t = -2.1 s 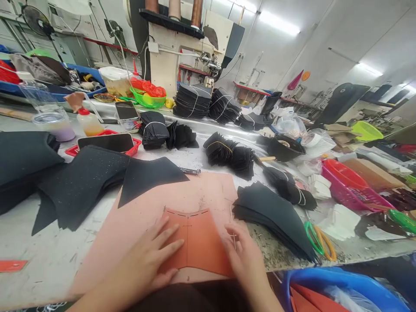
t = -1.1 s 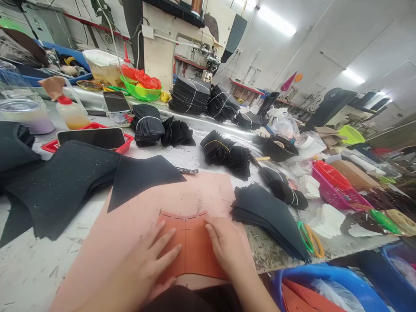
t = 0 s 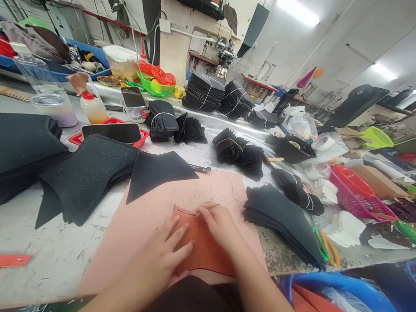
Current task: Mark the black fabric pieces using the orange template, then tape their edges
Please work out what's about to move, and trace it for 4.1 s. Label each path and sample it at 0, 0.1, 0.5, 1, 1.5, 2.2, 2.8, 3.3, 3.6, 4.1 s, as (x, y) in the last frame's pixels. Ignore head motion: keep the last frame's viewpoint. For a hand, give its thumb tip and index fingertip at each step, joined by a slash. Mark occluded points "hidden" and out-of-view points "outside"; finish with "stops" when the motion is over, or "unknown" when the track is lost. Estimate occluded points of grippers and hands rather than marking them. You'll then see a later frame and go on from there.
orange template: (200, 244) (204, 244) (203, 242) (203, 242) (195, 245) (291, 202) (200, 238) stops
thin silver marking pen: (209, 207) (228, 207) (212, 211) (237, 225) (234, 250) (334, 225) (228, 234) (230, 238) (230, 237) (209, 212)
black fabric piece: hidden hidden hidden hidden (187, 261) (273, 213) (282, 219) stops
black fabric piece: (156, 171) (156, 171) (156, 171) (156, 171) (156, 171) (181, 188) hidden hidden hidden hidden
left hand: (182, 263)/(191, 243) (182, 264)/(190, 243) (180, 264)/(190, 243) (179, 263)/(191, 242) (168, 198)/(173, 190) (163, 212)/(179, 208) (184, 264)/(193, 236) (179, 257)/(191, 234) (179, 257)/(191, 234) (188, 263)/(191, 235)
right hand: (202, 207)/(196, 217) (219, 205)/(214, 214) (205, 211)/(198, 219) (231, 223)/(226, 227) (226, 245)/(231, 245) (319, 216)/(331, 227) (220, 237)/(219, 235) (222, 239)/(219, 242) (225, 229)/(216, 227) (201, 207)/(197, 218)

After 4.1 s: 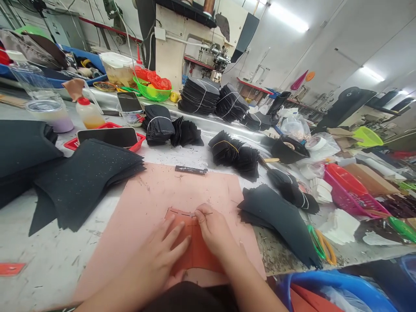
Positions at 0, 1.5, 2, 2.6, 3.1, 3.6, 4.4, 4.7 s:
orange template: (196, 243) (196, 243) (232, 228) (275, 210) (200, 246) stops
thin silver marking pen: (205, 214) (237, 254) (271, 252) (317, 249) (228, 245) (228, 246) (213, 221) (210, 219)
black fabric piece: (88, 173) (88, 173) (92, 174) (197, 240) hidden hidden hidden hidden
left hand: (186, 266)/(188, 238) (135, 207)/(141, 192) (96, 188)/(102, 178) (197, 260)/(200, 259) (190, 276)/(195, 250) (188, 270)/(193, 250) stops
right hand: (197, 209)/(194, 221) (224, 246)/(234, 259) unknown

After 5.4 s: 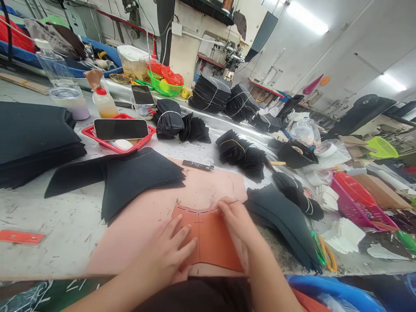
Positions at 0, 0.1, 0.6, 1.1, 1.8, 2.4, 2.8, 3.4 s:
orange template: (205, 238) (204, 237) (196, 236) (310, 218) (290, 213) (198, 232) (198, 237) (199, 236)
thin silver marking pen: (228, 203) (241, 206) (242, 244) (351, 251) (337, 268) (236, 230) (230, 227) (243, 229)
black fabric piece: hidden hidden hidden (285, 229) (284, 223) (283, 218) stops
black fabric piece: (138, 175) (138, 175) (138, 169) (160, 185) (189, 207) (215, 264) stops
left hand: (187, 260)/(194, 241) (188, 260)/(194, 241) (159, 198)/(161, 190) unknown
right hand: (218, 201)/(216, 212) (233, 201)/(228, 211) (231, 233)/(242, 246) (327, 234)/(335, 245) (314, 240)/(314, 244) (226, 228)/(229, 228) (221, 234)/(221, 238) (234, 222)/(227, 216)

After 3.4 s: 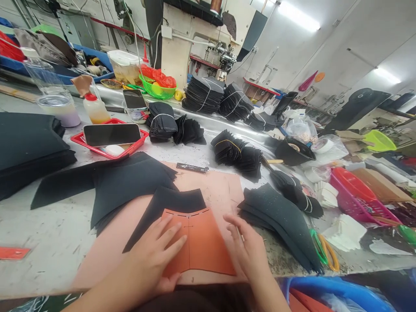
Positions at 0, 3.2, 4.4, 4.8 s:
orange template: (194, 243) (197, 234) (200, 238) (196, 240)
thin silver marking pen: (239, 234) (230, 232) (226, 227) (209, 213)
left hand: (181, 270)/(186, 239) (171, 256)/(183, 230) (174, 259)/(185, 239) (172, 258)/(189, 238)
right hand: (230, 227)/(223, 221) (221, 236)/(221, 232) (219, 222)/(209, 216) (201, 208)/(196, 217)

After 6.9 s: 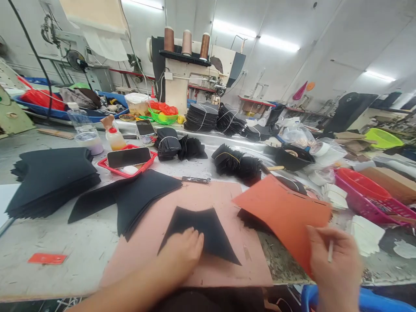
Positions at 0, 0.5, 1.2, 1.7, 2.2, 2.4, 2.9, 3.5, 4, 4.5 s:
orange template: (286, 217) (202, 239) (203, 236) (204, 238) (203, 238) (203, 238) (205, 239) (196, 240) (304, 216) (286, 205)
thin silver marking pen: (331, 249) (229, 228) (231, 226) (213, 212) (209, 209) (207, 206) (219, 205) (230, 239) (352, 249) (331, 254)
black fabric piece: (198, 231) (198, 212) hidden hidden hidden hidden hidden hidden (279, 229) (264, 206)
black fabric piece: (143, 192) (143, 192) (143, 192) (143, 192) (143, 192) (143, 192) (143, 192) (143, 192) (170, 191) (197, 226)
left hand: (196, 245)/(201, 235) (187, 265)/(197, 238) (186, 259)/(196, 236) (192, 259)/(196, 236) (194, 260)/(196, 236) (193, 261)/(196, 236) (193, 263)/(196, 237) (173, 217)/(177, 206) (162, 201)/(168, 197) (196, 246)/(195, 251)
right hand: (305, 224)/(317, 232) (222, 235)/(223, 233) (224, 229)/(224, 234) (204, 209)/(199, 218) (201, 208)/(200, 218) (198, 206)/(195, 215) (210, 204)/(208, 214) (218, 237)/(227, 242) (323, 226)/(334, 236) (305, 226)/(312, 234)

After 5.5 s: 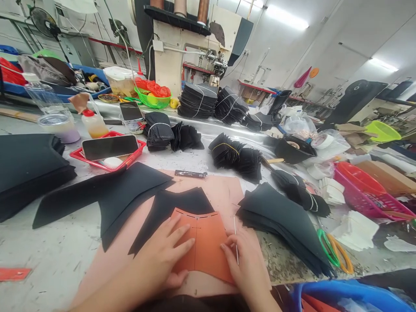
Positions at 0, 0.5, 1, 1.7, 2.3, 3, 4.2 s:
orange template: (200, 244) (204, 242) (201, 243) (199, 247) (202, 242) (266, 203) (189, 239)
thin silver marking pen: (236, 241) (248, 247) (214, 217) (190, 209) (241, 226) (328, 244) (226, 231)
black fabric piece: (170, 208) (170, 208) (170, 208) (170, 208) (170, 208) (186, 208) (183, 203)
left hand: (183, 267)/(193, 241) (193, 271)/(200, 244) (194, 270)/(199, 243) (195, 272)/(203, 240) (193, 269)/(200, 244) (181, 241)/(181, 220) (175, 267)/(182, 243)
right hand: (226, 243)/(225, 250) (237, 235)/(227, 229) (203, 212)/(198, 223) (181, 206)/(177, 216) (234, 217)/(227, 226) (302, 226)/(316, 238) (213, 238)/(213, 236)

